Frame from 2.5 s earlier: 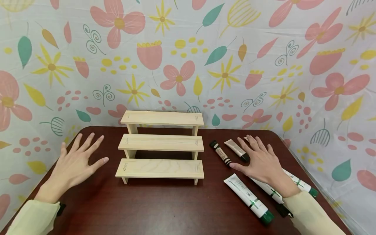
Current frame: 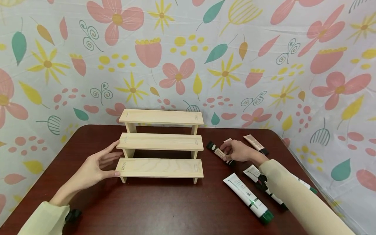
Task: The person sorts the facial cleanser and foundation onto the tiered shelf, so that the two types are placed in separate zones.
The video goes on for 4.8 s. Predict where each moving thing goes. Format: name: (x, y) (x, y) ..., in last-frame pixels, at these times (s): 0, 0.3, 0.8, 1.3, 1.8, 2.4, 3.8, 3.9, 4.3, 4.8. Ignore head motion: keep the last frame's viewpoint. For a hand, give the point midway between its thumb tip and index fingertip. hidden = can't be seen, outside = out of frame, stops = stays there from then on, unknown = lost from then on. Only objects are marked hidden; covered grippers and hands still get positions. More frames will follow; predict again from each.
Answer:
slim black and beige foundation tube: (220, 153) (219, 154) (219, 153) (219, 153) (219, 147) (219, 133) (176, 100) (170, 100) (155, 98) (145, 97)
right hand: (228, 154) (228, 155) (228, 155) (227, 156) (226, 150) (226, 138) (181, 106) (176, 106) (161, 103) (152, 101)

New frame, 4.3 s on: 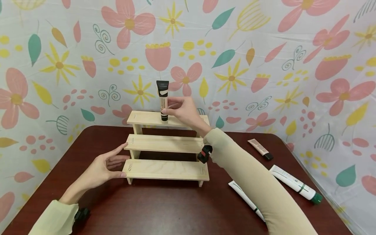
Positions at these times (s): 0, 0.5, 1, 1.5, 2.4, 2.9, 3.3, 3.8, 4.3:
slim black and beige foundation tube: (163, 101) (154, 99) (146, 99) (143, 100) stops
right hand: (169, 105) (160, 103) (152, 103) (148, 104) (157, 105) (200, 114) (229, 126) (247, 137) (250, 149)

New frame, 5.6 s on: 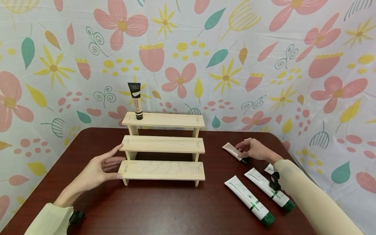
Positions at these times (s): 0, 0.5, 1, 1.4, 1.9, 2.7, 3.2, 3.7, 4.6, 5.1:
beige foundation tube with black cap: (235, 153) (233, 155) (232, 155) (231, 155) (230, 155) (226, 144) (225, 131) (217, 120) (178, 107) (164, 105)
right hand: (243, 152) (241, 153) (240, 154) (238, 155) (237, 156) (233, 144) (231, 132) (224, 120) (186, 108) (171, 105)

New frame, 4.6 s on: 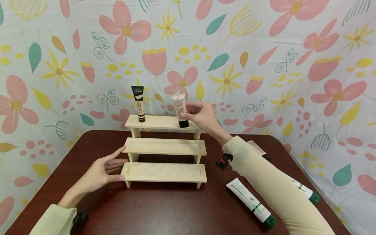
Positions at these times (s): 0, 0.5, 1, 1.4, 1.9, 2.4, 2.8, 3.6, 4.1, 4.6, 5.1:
beige foundation tube with black cap: (180, 110) (167, 107) (161, 107) stops
right hand: (188, 110) (173, 107) (168, 107) (168, 107) (167, 108) (167, 109) (167, 109) (182, 113) (205, 121) (227, 127) (242, 135)

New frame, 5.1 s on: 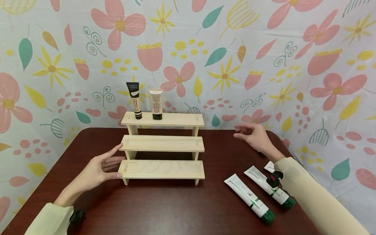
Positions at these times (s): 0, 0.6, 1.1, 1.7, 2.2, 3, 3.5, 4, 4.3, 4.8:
beige foundation tube with black cap: (254, 146) (254, 146) (256, 146) (256, 145) (256, 146) (249, 148) (244, 149) (241, 150) stops
right hand: (240, 131) (252, 138) (258, 141) (262, 143) (262, 144) (255, 148) (250, 149) stops

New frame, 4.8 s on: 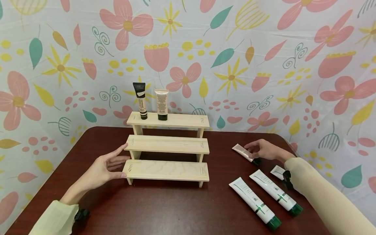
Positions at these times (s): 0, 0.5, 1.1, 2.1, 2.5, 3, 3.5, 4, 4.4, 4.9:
beige foundation tube with black cap: (246, 154) (245, 154) (244, 153) (236, 146) (230, 144) (225, 137) (220, 123) (206, 109) (193, 107) (187, 106)
right hand: (253, 152) (251, 153) (250, 153) (243, 147) (238, 145) (232, 139) (227, 123) (212, 110) (200, 108) (194, 105)

